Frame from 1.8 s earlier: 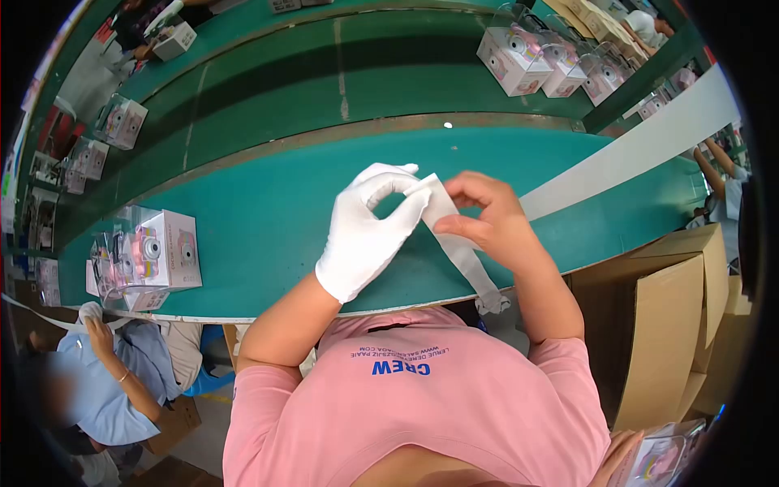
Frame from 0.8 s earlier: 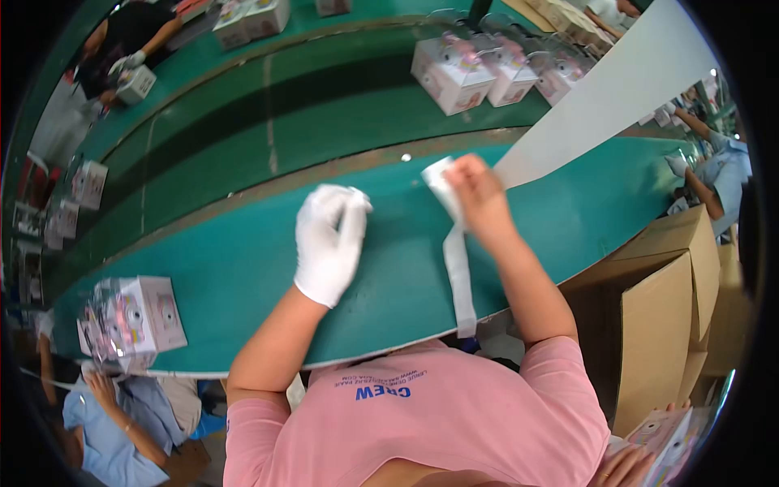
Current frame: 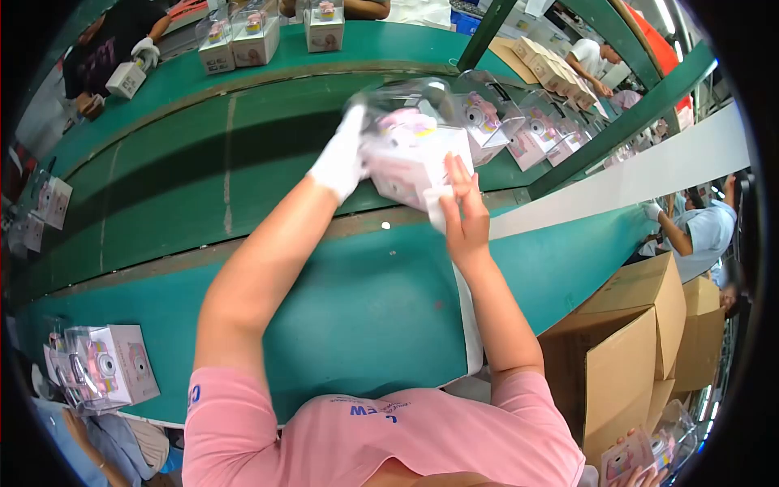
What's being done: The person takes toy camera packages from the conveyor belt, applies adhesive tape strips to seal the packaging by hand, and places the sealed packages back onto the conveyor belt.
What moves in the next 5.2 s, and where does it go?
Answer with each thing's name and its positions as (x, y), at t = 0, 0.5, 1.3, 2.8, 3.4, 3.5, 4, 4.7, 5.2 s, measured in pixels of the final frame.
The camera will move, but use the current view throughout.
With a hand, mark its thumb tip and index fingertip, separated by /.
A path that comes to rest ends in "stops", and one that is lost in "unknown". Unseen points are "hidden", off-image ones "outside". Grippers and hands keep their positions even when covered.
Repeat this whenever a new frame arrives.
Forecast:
white tape backing strip: (438, 213) (352, 409) (391, 373) (385, 382) (378, 371) (380, 370) (379, 365) (478, 334) (469, 359)
toy camera package with clear lid: (411, 146) (318, 352) (354, 356) (360, 379) (350, 371) (352, 369) (348, 364) (366, 369) (350, 387)
left hand: (358, 104)/(378, 122) (262, 368)/(285, 364) (339, 379)/(288, 332) (363, 401)/(315, 365) (360, 393)/(326, 368) (358, 391)/(329, 366) (357, 387)/(336, 358) (348, 371)/(301, 315) (222, 385)/(255, 319)
right hand: (441, 196)/(449, 202) (352, 409)/(356, 400) (387, 359)/(382, 359) (369, 376)/(380, 348) (368, 362)/(367, 343) (366, 359)/(367, 343) (367, 353)/(369, 335) (469, 331)/(463, 320) (429, 367)/(422, 353)

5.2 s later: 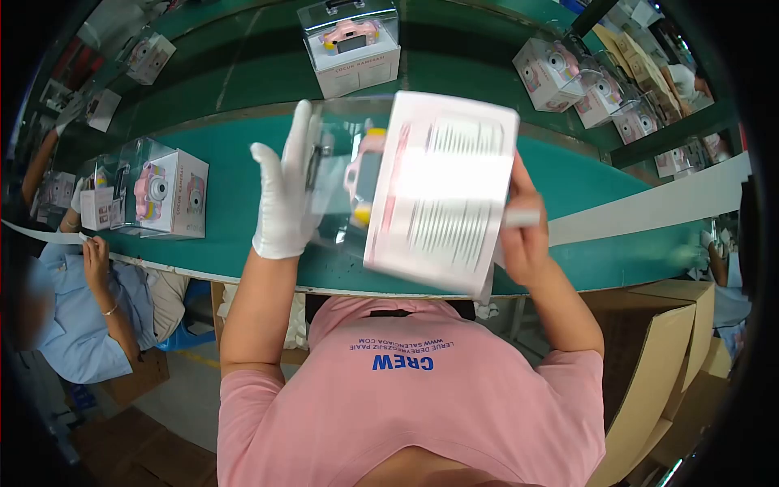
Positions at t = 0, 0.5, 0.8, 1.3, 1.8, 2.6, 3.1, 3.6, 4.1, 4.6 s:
white tape backing strip: (521, 219) (525, 217) (472, 217) (447, 225) (444, 228) (548, 181) (521, 232) (484, 218) (550, 236) (575, 255)
toy camera package with clear lid: (411, 189) (400, 168) (393, 165) (393, 165) (393, 165) (393, 165) (446, 210) (448, 222) (474, 224) (470, 219)
left hand: (293, 149)/(337, 127) (358, 227)/(331, 134) (378, 207)/(372, 148) (414, 222)/(404, 208) (428, 220)/(405, 209) (334, 191)/(288, 144) (423, 233)/(372, 143) (451, 238)/(399, 170) (461, 250)/(452, 204) (412, 216)/(337, 152)
right hand: (482, 219)/(479, 201) (508, 212)/(514, 205) (459, 214)/(468, 210) (428, 201)/(436, 191) (424, 199)/(432, 199) (530, 142)/(525, 145) (517, 209)/(515, 212) (476, 198)/(489, 211) (552, 214)/(579, 224) (566, 214)/(552, 212)

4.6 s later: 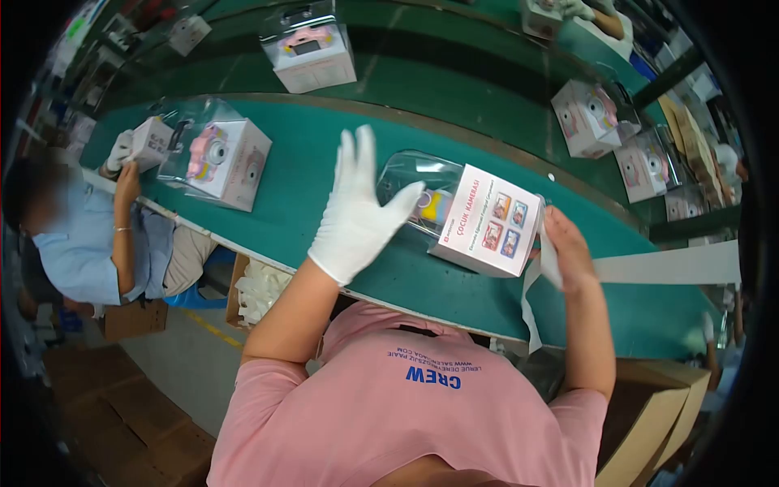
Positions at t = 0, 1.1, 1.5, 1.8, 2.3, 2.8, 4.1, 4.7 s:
white tape backing strip: (548, 256) (614, 268) (629, 291) (615, 255) (594, 182) (621, 283) (632, 351) (633, 369)
toy camera package with clear lid: (463, 214) (266, 169) (217, 136) (280, 145) stops
toy camera package with clear lid: (590, 116) (590, 116) (590, 116) (590, 116) (596, 113) (580, 243) (637, 310) (637, 310)
left hand: (413, 196)/(368, 144) (286, 207)/(197, 179) (216, 164)/(160, 153) (392, 103)/(359, 56) (587, 74)/(574, 72) (538, 232)/(552, 245) (622, 338)/(622, 334) (627, 346)/(625, 343)
right hand: (541, 219)/(531, 218) (622, 257)/(616, 255) (639, 278)/(632, 277) (619, 238)/(614, 236) (605, 166)/(598, 159) (625, 277)/(624, 269) (635, 320)/(631, 324) (639, 333)/(637, 331)

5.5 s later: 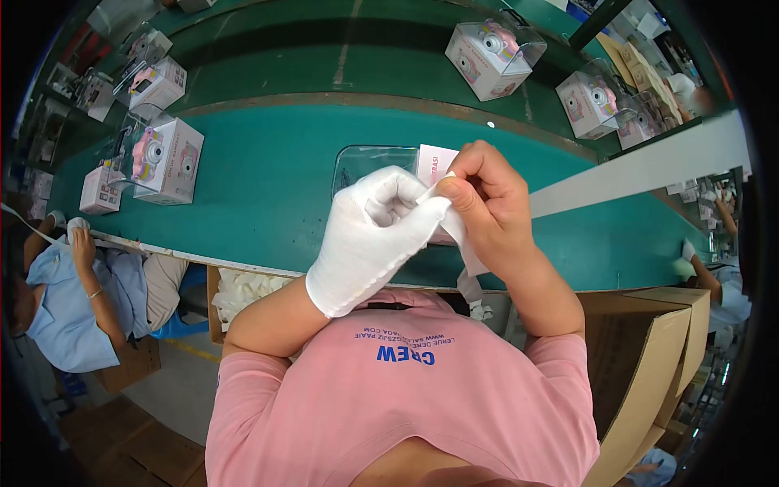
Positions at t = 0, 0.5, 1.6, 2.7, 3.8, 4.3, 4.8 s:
white tape backing strip: (455, 229) (516, 218) (456, 211) (547, 225) (526, 258) (544, 299) (577, 213)
toy camera package with clear lid: (416, 170) (416, 170) (431, 207) (436, 218) (493, 202) stops
left hand: (439, 212)/(429, 212) (386, 199)/(347, 155) (421, 226)/(416, 181) (308, 160)/(361, 156) (484, 264)/(484, 248) (503, 282)/(512, 268) (446, 219)/(415, 180)
right hand: (436, 191)/(438, 181) (514, 192)/(512, 192) (450, 195)/(454, 183) (512, 232)/(512, 202) (516, 252)/(520, 237) (525, 256)/(530, 251) (571, 197)/(567, 199)

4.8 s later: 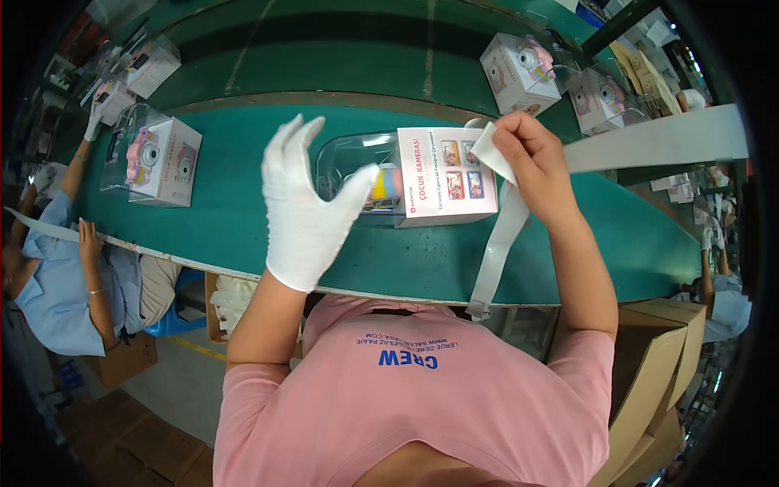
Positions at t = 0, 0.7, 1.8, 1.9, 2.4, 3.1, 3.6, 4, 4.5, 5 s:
white tape backing strip: (497, 158) (466, 187) (555, 207) (548, 217) (449, 361) (559, 376) (591, 327) (591, 269) (613, 263) (622, 207)
toy camera package with clear lid: (411, 177) (445, 197) (480, 201) (471, 201) (402, 285) (196, 185) (222, 175) stops
left hand: (368, 170)/(339, 142) (435, 212)/(404, 149) (459, 234)/(472, 188) (441, 220)/(449, 167) (319, 302)/(334, 251) (234, 215)/(143, 260) (566, 329)/(582, 299) (581, 259)/(579, 245) (605, 242)/(606, 238) (617, 71)/(592, 59)
right hand: (487, 145)/(485, 148) (458, 178)/(457, 168) (542, 228)/(536, 167) (528, 260)/(519, 169) (437, 339)/(423, 341) (516, 379)/(528, 365) (597, 312)/(600, 294) (603, 247)/(603, 229) (607, 223)/(606, 223) (625, 180)/(622, 180)

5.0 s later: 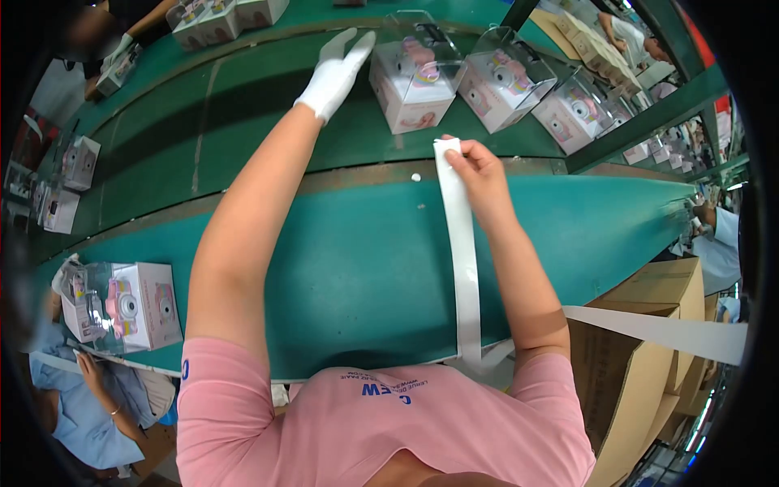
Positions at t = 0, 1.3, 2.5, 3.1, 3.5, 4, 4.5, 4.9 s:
white tape backing strip: (454, 189) (403, 393) (429, 332) (486, 354) (491, 378) (480, 364) (454, 430) (469, 446)
toy camera package with clear lid: (416, 78) (372, 305) (385, 329) (390, 305) (384, 341) (384, 378) (387, 410) (387, 410)
left hand: (369, 39)/(360, 38) (342, 341)/(288, 275) (362, 358)/(364, 335) (292, 306)/(287, 268) (292, 388)/(289, 274) (354, 392)/(292, 337) (411, 413)/(403, 417) (424, 437)/(419, 444)
right hand: (445, 156)/(444, 157) (390, 391)/(398, 385) (437, 334)/(422, 309) (483, 308)/(472, 304) (491, 342)/(482, 342) (469, 362)/(481, 355) (430, 423)/(441, 413) (435, 418)/(443, 415)

